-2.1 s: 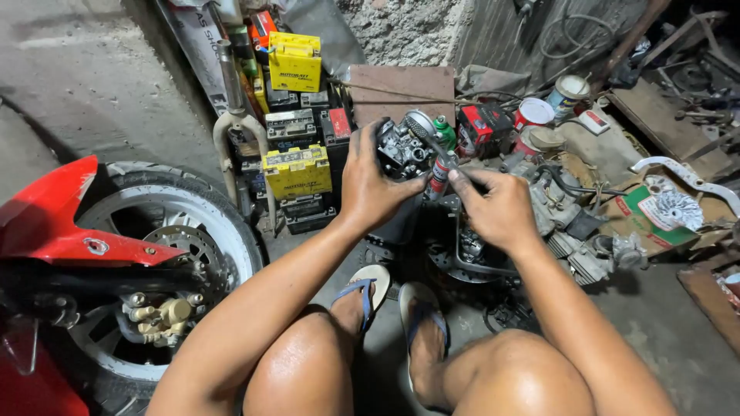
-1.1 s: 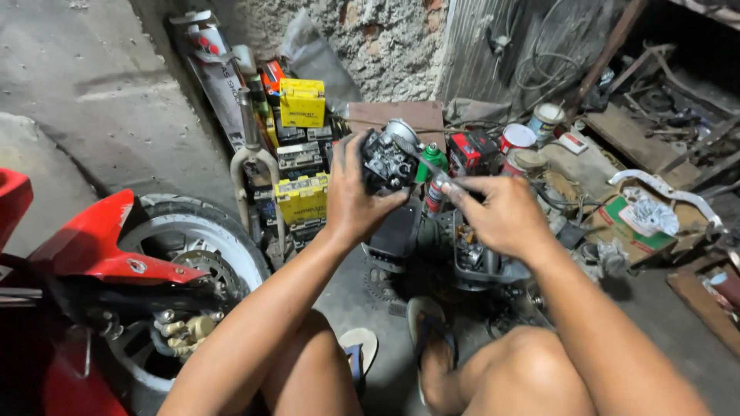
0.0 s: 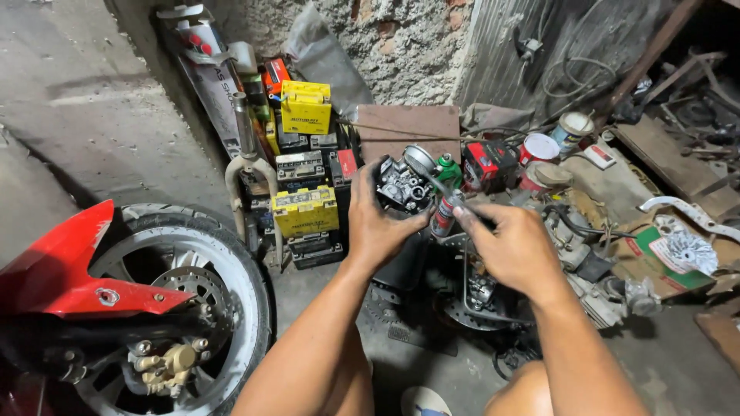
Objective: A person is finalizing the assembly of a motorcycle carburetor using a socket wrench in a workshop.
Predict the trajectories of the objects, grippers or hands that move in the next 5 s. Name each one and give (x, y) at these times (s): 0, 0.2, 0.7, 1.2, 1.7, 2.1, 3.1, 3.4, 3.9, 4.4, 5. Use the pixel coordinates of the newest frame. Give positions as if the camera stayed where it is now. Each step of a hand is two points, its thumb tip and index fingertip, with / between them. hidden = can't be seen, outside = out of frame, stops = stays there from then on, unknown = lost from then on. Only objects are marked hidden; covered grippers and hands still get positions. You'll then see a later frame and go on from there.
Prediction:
silver metal carburetor: (405, 183) (393, 181) (393, 185) (389, 183) (370, 179) (367, 179) (379, 187) (381, 188) (380, 186) (376, 185) (385, 188)
dark cleaning toothbrush: (451, 196) (456, 204) (447, 202) (448, 193) (435, 191) (432, 191) (457, 203) (444, 201) (436, 192) (432, 191) (440, 198)
left hand: (434, 215)/(383, 160) (424, 212)/(370, 157) (422, 218)/(369, 161) (422, 210)/(369, 162) (404, 197)/(351, 165) (401, 196)/(351, 167) (406, 193)/(368, 184) (410, 195)/(370, 184) (382, 182)/(359, 181) (365, 175)/(357, 185) (378, 182)/(375, 191)
right hand: (468, 221)/(460, 214) (475, 227)/(468, 219) (462, 221)/(455, 213) (464, 214)/(461, 205) (450, 206)/(444, 198) (444, 205)/(441, 196) (481, 225)/(472, 214) (459, 217)/(454, 209) (451, 206)/(447, 200) (444, 205)/(440, 198) (453, 213)/(451, 202)

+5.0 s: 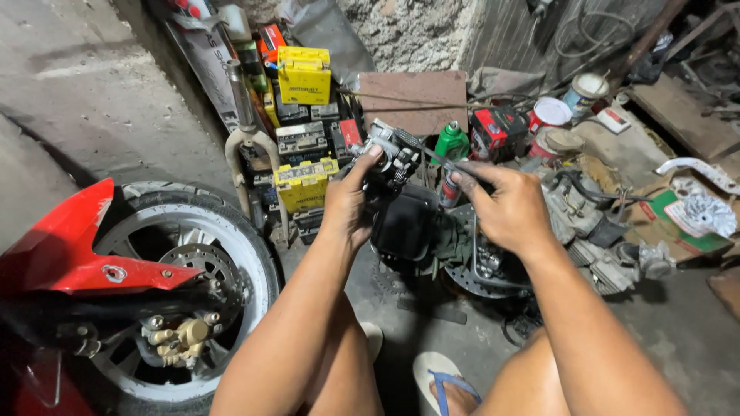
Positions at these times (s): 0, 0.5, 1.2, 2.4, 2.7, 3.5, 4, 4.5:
dark cleaning toothbrush: (446, 165) (445, 163) (444, 166) (464, 166) (453, 169) (459, 158) (455, 163) (464, 157)
left hand: (380, 150)/(378, 161) (377, 147)/(374, 162) (386, 158)/(375, 167) (369, 140)/(365, 153) (371, 143)/(370, 151) (381, 147)/(363, 154) (410, 162)/(372, 149) (424, 187)/(369, 133)
right hand: (460, 180)/(458, 169) (458, 180)/(456, 170) (458, 181)/(455, 174) (482, 184)/(479, 171) (464, 183)/(460, 173) (471, 173)/(467, 170) (468, 178)/(465, 176) (475, 171)/(470, 172)

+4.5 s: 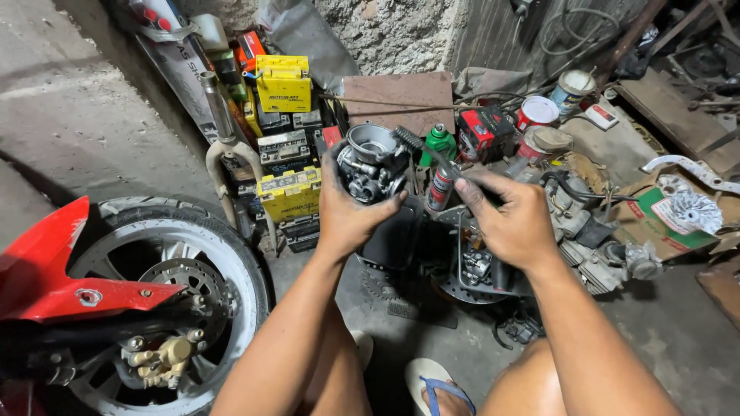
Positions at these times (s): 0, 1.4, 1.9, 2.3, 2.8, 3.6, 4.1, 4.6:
silver metal carburetor: (371, 164) (363, 160) (364, 161) (379, 173) (394, 183) (385, 177) (391, 180) (396, 183)
dark cleaning toothbrush: (447, 168) (451, 180) (454, 171) (461, 172) (461, 171) (454, 192) (455, 189) (451, 183)
left hand: (408, 198)/(350, 143) (393, 196)/(341, 140) (393, 198)/(341, 140) (400, 207)/(359, 143) (409, 221)/(378, 153) (400, 213)/(366, 147) (407, 220)/(374, 151) (411, 229)/(379, 158)
right hand: (459, 182)/(454, 183) (467, 198)/(466, 196) (473, 194)/(472, 188) (477, 190)/(476, 186) (474, 189)/(476, 187) (473, 206)/(468, 199) (472, 204)/(472, 197) (466, 199)/(466, 194)

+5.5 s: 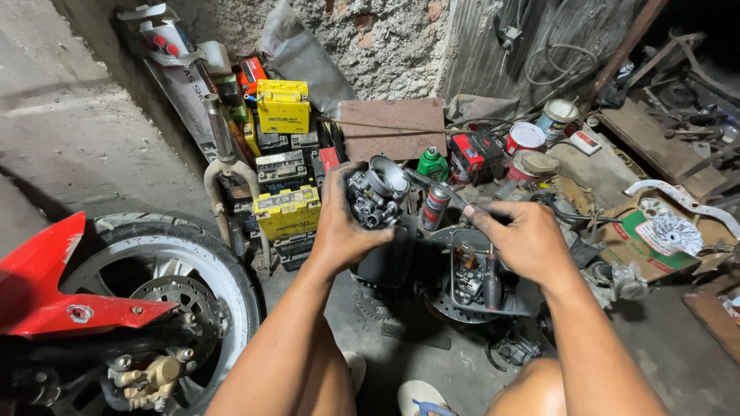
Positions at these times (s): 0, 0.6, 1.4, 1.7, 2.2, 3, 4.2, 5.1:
silver metal carburetor: (377, 193) (372, 193) (396, 205) (385, 204) (371, 196) (383, 205) (384, 206) (362, 193)
dark cleaning toothbrush: (458, 201) (449, 206) (451, 197) (454, 200) (451, 210) (442, 194) (443, 192) (445, 208)
left hand: (396, 234)/(361, 169) (392, 231)/(357, 168) (407, 249)/(383, 178) (400, 242)/(370, 175) (391, 238)/(358, 170) (396, 246)/(368, 174) (397, 247)/(369, 174) (386, 239)/(354, 169)
right hand: (477, 217)/(474, 213) (468, 224)/(465, 219) (468, 212)/(467, 208) (474, 216)/(475, 214) (475, 228)/(470, 223) (459, 212)/(457, 209) (460, 212)/(460, 207) (469, 220)/(466, 215)

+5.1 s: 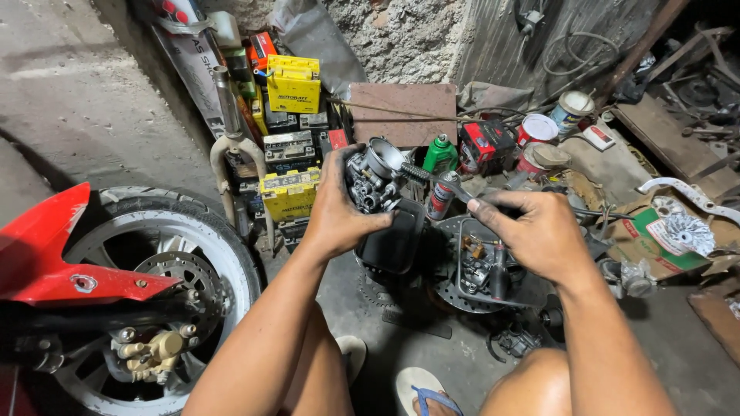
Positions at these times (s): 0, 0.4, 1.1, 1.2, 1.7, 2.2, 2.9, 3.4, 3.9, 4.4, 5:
silver metal carburetor: (375, 176) (391, 187) (399, 193) (396, 190) (374, 176) (377, 180) (396, 194) (401, 196) (384, 188) (374, 184) (372, 179)
dark cleaning toothbrush: (459, 194) (455, 191) (460, 180) (462, 180) (462, 189) (458, 195) (451, 190) (454, 183) (450, 186) (429, 195) (441, 190)
left hand: (397, 224)/(367, 151) (405, 230)/(378, 156) (409, 238)/(387, 165) (409, 235)/(383, 163) (397, 220)/(360, 151) (399, 223)/(366, 151) (409, 237)/(386, 164) (412, 243)/(390, 168) (404, 226)/(369, 161) (395, 216)/(353, 169) (400, 211)/(352, 169)
right hand: (484, 208)/(480, 203) (480, 204)/(477, 200) (477, 200)/(476, 196) (477, 201)/(475, 199) (480, 207)/(483, 206) (480, 213)/(478, 209) (472, 208)/(470, 203) (474, 201)/(472, 196) (467, 202)/(468, 201) (443, 211)/(442, 205) (458, 210)/(460, 204)

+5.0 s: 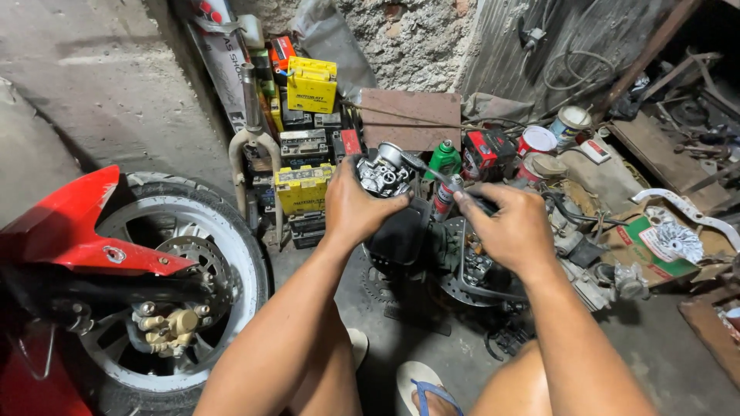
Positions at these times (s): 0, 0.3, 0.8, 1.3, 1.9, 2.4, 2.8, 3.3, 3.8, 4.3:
silver metal carburetor: (384, 172) (393, 175) (393, 173) (391, 168) (392, 167) (401, 181) (425, 180) (420, 175) (410, 179) (407, 178)
dark cleaning toothbrush: (449, 184) (435, 186) (441, 187) (426, 198) (438, 187) (451, 181) (465, 177) (474, 153) (454, 166) (462, 167)
left hand: (409, 203)/(365, 164) (414, 214)/(371, 158) (411, 209)/(373, 149) (405, 207)/(367, 147) (408, 207)/(370, 140) (408, 222)/(385, 156) (420, 222)/(410, 149) (418, 217)/(407, 148) (413, 218)/(395, 146) (421, 213)/(381, 123)
right hand: (464, 203)/(465, 197) (448, 203)/(448, 199) (456, 204)/(454, 200) (447, 216)/(448, 211) (457, 205)/(455, 203) (475, 192)/(469, 187) (487, 186)/(484, 176) (506, 160)/(503, 150) (472, 178)/(480, 164) (482, 184)/(486, 180)

